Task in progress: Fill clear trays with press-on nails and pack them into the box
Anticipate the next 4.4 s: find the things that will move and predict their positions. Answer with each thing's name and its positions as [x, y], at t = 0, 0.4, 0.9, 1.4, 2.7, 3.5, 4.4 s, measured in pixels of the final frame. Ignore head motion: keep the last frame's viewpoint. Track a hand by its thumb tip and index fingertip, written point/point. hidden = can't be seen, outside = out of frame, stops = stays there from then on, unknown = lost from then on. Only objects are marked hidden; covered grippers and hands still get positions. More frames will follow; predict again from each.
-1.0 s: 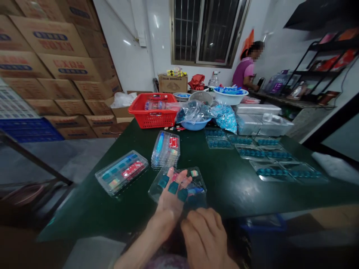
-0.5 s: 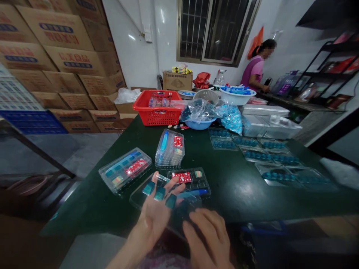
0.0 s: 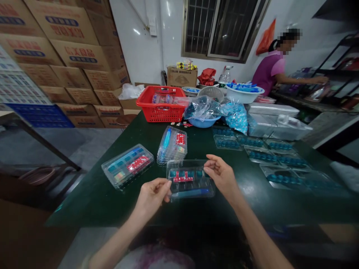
clear tray with blue tool and red packet: [190, 183] [190, 183] [190, 183] [190, 183] [199, 183] [199, 185] [191, 197]
clear lid with teal nails: [190, 177] [189, 179] [190, 178] [195, 171] [202, 181] [202, 184] [192, 196]
left hand: [172, 183]/[171, 187] [175, 183]/[168, 193] [175, 181]/[168, 191] [174, 174]/[169, 166] [212, 195]/[202, 171] [205, 202]/[204, 175] [193, 221]/[197, 182]
right hand: [207, 168]/[206, 157] [202, 169]/[201, 163] [202, 169]/[201, 162] [220, 177]/[218, 175] [218, 211]/[217, 199] [218, 210]/[215, 201] [217, 215]/[216, 206]

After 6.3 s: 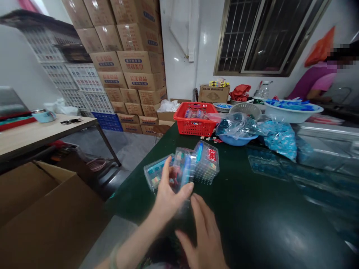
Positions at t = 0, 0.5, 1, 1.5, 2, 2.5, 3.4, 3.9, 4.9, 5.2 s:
clear tray with blue tool and red packet: [181, 174] [177, 179] [159, 221] [164, 168] stops
clear lid with teal nails: [179, 173] [175, 178] [159, 217] [164, 165] stops
clear tray with blue tool and red packet: [206, 158] [206, 158] [206, 158] [206, 158] [206, 158] [203, 147] [242, 211] [245, 211] [242, 215] [240, 213]
clear lid with teal nails: [266, 167] [266, 167] [266, 167] [266, 167] [266, 167] [266, 167] [268, 168] [289, 204] [306, 221] [307, 228]
small yellow-green pad: hidden hidden hidden [212, 166] [212, 166] [209, 159] [229, 218] [232, 218] [230, 224] [228, 222]
left hand: [189, 182]/[170, 158] [183, 184]/[163, 166] [145, 194]/[153, 179] [155, 158]/[151, 158] [177, 152]/[175, 147] unknown
right hand: [184, 227]/[195, 199] [178, 216]/[185, 191] [177, 202]/[175, 186] [201, 203]/[199, 197] [221, 168]/[219, 169] [213, 156]/[211, 155] [272, 175]/[275, 176] [293, 218]/[292, 222] [296, 234]/[295, 227] [249, 239]/[243, 228]

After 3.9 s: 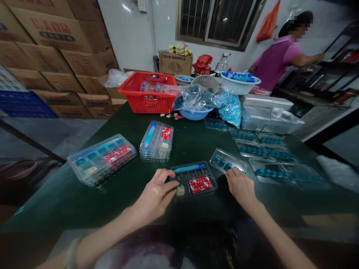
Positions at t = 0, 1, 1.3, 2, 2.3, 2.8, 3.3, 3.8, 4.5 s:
clear tray with blue tool and red packet: [193, 181] [191, 185] [190, 183] [186, 190] [188, 190] [190, 190] [182, 190] stops
clear lid with teal nails: [228, 164] [235, 175] [235, 179] stops
small yellow-green pad: [181, 191] [180, 196] [179, 194] [168, 193] [170, 193] [173, 192] [171, 192] [169, 189] [165, 193]
left hand: [174, 188]/[181, 185] [173, 192]/[175, 193] [170, 191]/[177, 186] [163, 191]/[168, 194] [166, 194]/[164, 198] [168, 195]/[171, 196] [171, 193]/[171, 191] [168, 190]/[166, 187] [166, 193]/[165, 196]
right hand: [229, 174]/[228, 177] [228, 186]/[228, 180] [195, 202]/[191, 195] [173, 204]/[169, 193] [172, 202]/[170, 193] [171, 203]/[176, 186] [177, 194]/[173, 191] [177, 186]/[175, 192] [176, 188]/[170, 188]

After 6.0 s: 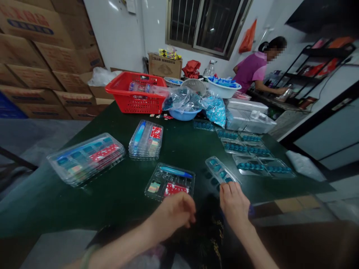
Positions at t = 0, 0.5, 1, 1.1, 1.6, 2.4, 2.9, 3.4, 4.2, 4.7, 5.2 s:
clear tray with blue tool and red packet: [171, 185] [171, 185] [171, 185] [168, 188] [172, 187] [170, 187] [170, 187] [170, 187] [173, 187] [99, 171] [86, 156]
clear lid with teal nails: [222, 176] [175, 188] [119, 169] [112, 170] [120, 175] [153, 164] [170, 183] [171, 181] [174, 184] [100, 166] [85, 152]
left hand: [194, 216]/[195, 209] [181, 201]/[179, 166] [84, 167]/[130, 144] [68, 163]/[123, 142] [87, 165]/[132, 150] [140, 154]/[165, 143] [134, 165]/[156, 154] [160, 167]/[158, 166] [175, 213]/[184, 172] [111, 191]/[106, 150] [108, 160]/[89, 139]
right hand: [222, 187]/[221, 191] [186, 223]/[180, 217] [161, 212]/[160, 199] [161, 206]/[158, 193] [150, 202]/[152, 189] [190, 202]/[194, 191] [193, 204]/[192, 189] [191, 184]/[193, 179] [188, 186]/[196, 176] [195, 188]/[200, 181] unknown

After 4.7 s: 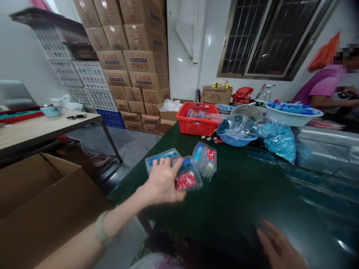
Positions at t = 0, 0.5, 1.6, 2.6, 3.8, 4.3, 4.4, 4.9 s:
clear tray with blue tool and red packet: [181, 176] [167, 161] stops
clear lid with teal nails: [180, 172] [166, 158] stops
clear tray with blue tool and red packet: [205, 158] [205, 158] [209, 144] [240, 211] [236, 210] stops
clear lid with teal nails: [261, 155] [261, 155] [261, 155] [261, 155] [258, 157] [237, 172] [231, 174] [229, 178]
left hand: [185, 195]/[184, 161] [178, 168]/[168, 149] [206, 144]/[202, 140] [232, 189]/[239, 188] [219, 187]/[222, 186] [232, 181]/[214, 156] [228, 184]/[212, 155] [233, 183]/[229, 156]

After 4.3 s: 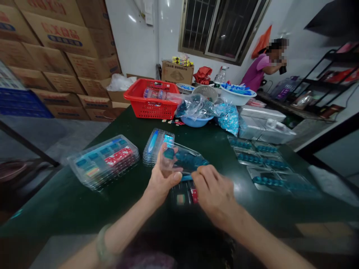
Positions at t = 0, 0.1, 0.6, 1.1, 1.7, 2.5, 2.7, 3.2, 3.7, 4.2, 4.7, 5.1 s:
clear tray with blue tool and red packet: [190, 191] [190, 191] [190, 191] [190, 191] [201, 191] [197, 192] [201, 191] [199, 189] [198, 190] [106, 149] [111, 153] [104, 154]
clear lid with teal nails: [185, 159] [178, 165] [176, 172] [209, 181] [226, 175] [194, 173] [208, 180] [203, 186] [198, 189] [100, 146] [109, 150] [100, 151]
left hand: [179, 171]/[165, 144] [173, 176]/[162, 144] [179, 174]/[178, 143] [215, 203]/[213, 163] [220, 194]/[234, 165] [187, 170]/[194, 155] [199, 203]/[207, 167] [197, 210]/[205, 180] [194, 217]/[202, 182] [107, 165]/[111, 133] [111, 166]/[116, 141] [107, 149]/[112, 134]
right hand: [197, 180]/[193, 180] [187, 189]/[182, 189] [204, 207]/[202, 196] [232, 202]/[224, 193] [227, 184]/[225, 176] [195, 203]/[213, 179] [217, 206]/[225, 190] [217, 209]/[220, 197] [218, 212]/[223, 200] [216, 209]/[221, 197] [214, 208]/[219, 199] [201, 213]/[205, 200]

